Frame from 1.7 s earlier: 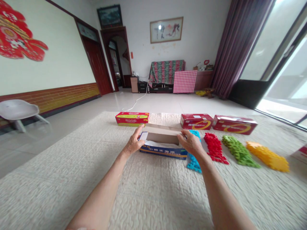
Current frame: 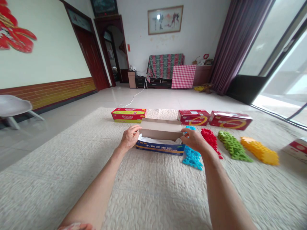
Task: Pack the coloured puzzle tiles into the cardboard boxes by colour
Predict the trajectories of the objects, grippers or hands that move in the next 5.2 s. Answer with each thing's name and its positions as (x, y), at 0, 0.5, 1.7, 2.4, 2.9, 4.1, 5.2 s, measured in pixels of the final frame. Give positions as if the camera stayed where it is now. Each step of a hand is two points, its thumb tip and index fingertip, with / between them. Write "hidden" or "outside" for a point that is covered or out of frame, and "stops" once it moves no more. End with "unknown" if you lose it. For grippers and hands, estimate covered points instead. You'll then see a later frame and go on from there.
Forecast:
pair of blue triangular tiles: (192, 162) (192, 162) (192, 162) (192, 162) (196, 163) (198, 168) (197, 171)
left hand: (138, 131)/(143, 129) (133, 131)/(139, 129) (135, 130)/(138, 129) (192, 163)/(196, 159) (191, 163)/(198, 159) (196, 159)/(199, 159) (192, 153)/(193, 156)
right hand: (184, 137)/(181, 132) (177, 136)/(175, 132) (199, 133)/(194, 134) (204, 144)/(199, 142) (204, 143)/(199, 142) (200, 143)/(194, 141) (201, 142)/(195, 141)

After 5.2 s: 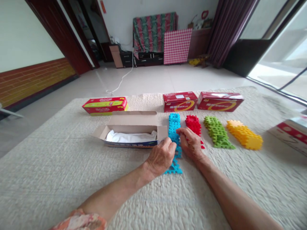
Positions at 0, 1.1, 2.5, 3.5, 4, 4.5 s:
blue square cut-out tile: (177, 152) (121, 135) (119, 137) stops
blue square cut-out tile: hidden (172, 145) (172, 145) (170, 144) (120, 137) hidden
left hand: (171, 148)/(172, 150) (118, 132)/(123, 131) (167, 148)/(166, 152) (164, 139)/(164, 139) (115, 133)/(118, 133) unknown

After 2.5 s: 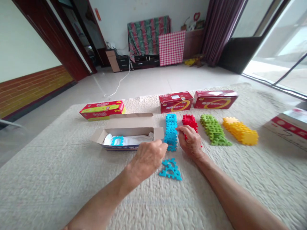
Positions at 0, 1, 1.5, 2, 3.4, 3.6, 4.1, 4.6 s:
blue square cut-out tile: (170, 146) (166, 145) (117, 140) hidden (118, 140) (118, 140) (118, 140) hidden
blue square cut-out tile: hidden hidden (170, 142) (170, 142) (173, 143) (174, 145) (176, 149) (134, 129)
left hand: (164, 149)/(163, 153) (160, 140)/(161, 140) (112, 137)/(116, 137) unknown

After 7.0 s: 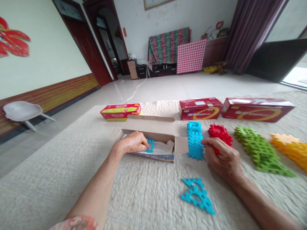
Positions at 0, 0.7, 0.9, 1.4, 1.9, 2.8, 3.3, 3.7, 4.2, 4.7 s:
blue square cut-out tile: (149, 146) (148, 146) (148, 146) (149, 146) (149, 146) (147, 157) stops
left hand: (143, 147)/(148, 151) (143, 146)/(148, 143) (144, 146)/(148, 144) (144, 152)/(149, 150) (144, 151)/(148, 151) (150, 143)/(151, 145) (154, 141)/(156, 145) (157, 145)/(157, 149) (190, 162)/(194, 155) (162, 157)/(164, 150)
right hand: (207, 146)/(202, 144) (207, 146)/(202, 145) (207, 146)/(202, 144) (207, 146)/(202, 145) (207, 146)/(202, 145) (203, 147)/(199, 145) (209, 150)/(203, 147) (199, 156)/(196, 147) (222, 153)/(212, 148) (223, 153)/(214, 150)

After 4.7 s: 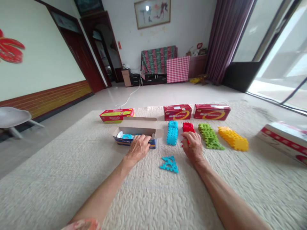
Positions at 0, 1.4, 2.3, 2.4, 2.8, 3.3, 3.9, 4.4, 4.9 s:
blue cardboard box: (137, 136) (137, 136) (137, 136) (137, 136) (137, 136) (137, 136) (127, 137) (135, 138) (139, 138)
solid blue square tile: (172, 141) (174, 138) (137, 133) (138, 133) (140, 137) (150, 139) stops
left hand: (149, 144)/(150, 140) (177, 141)/(173, 135) (140, 134)/(138, 133) (141, 135)/(139, 135) (142, 132)/(137, 137) unknown
right hand: (186, 138)/(181, 136) (185, 136)/(180, 135) (168, 146)/(166, 146) (168, 146)/(166, 146) (168, 146)/(165, 146) (169, 146)/(166, 147) (171, 145)/(168, 145) stops

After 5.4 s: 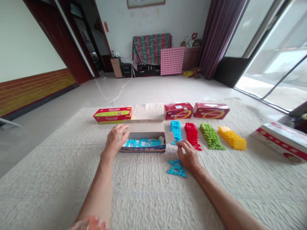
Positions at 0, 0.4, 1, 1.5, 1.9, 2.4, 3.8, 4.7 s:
blue square cut-out tile: (177, 139) (177, 139) (178, 131) (143, 142) stops
left hand: (129, 132)/(130, 129) (124, 133)/(126, 128) (123, 135)/(128, 129) (123, 135)/(128, 129) (122, 135)/(128, 129) (132, 130)/(137, 125) (133, 131)/(136, 130) (133, 131)/(137, 130)
right hand: (180, 147)/(176, 145) (179, 137)/(179, 135) (183, 128)/(184, 127) (146, 137)/(146, 138) (145, 137)/(146, 138) (168, 125)/(167, 126) (180, 134)/(178, 131) (178, 136)/(178, 135)

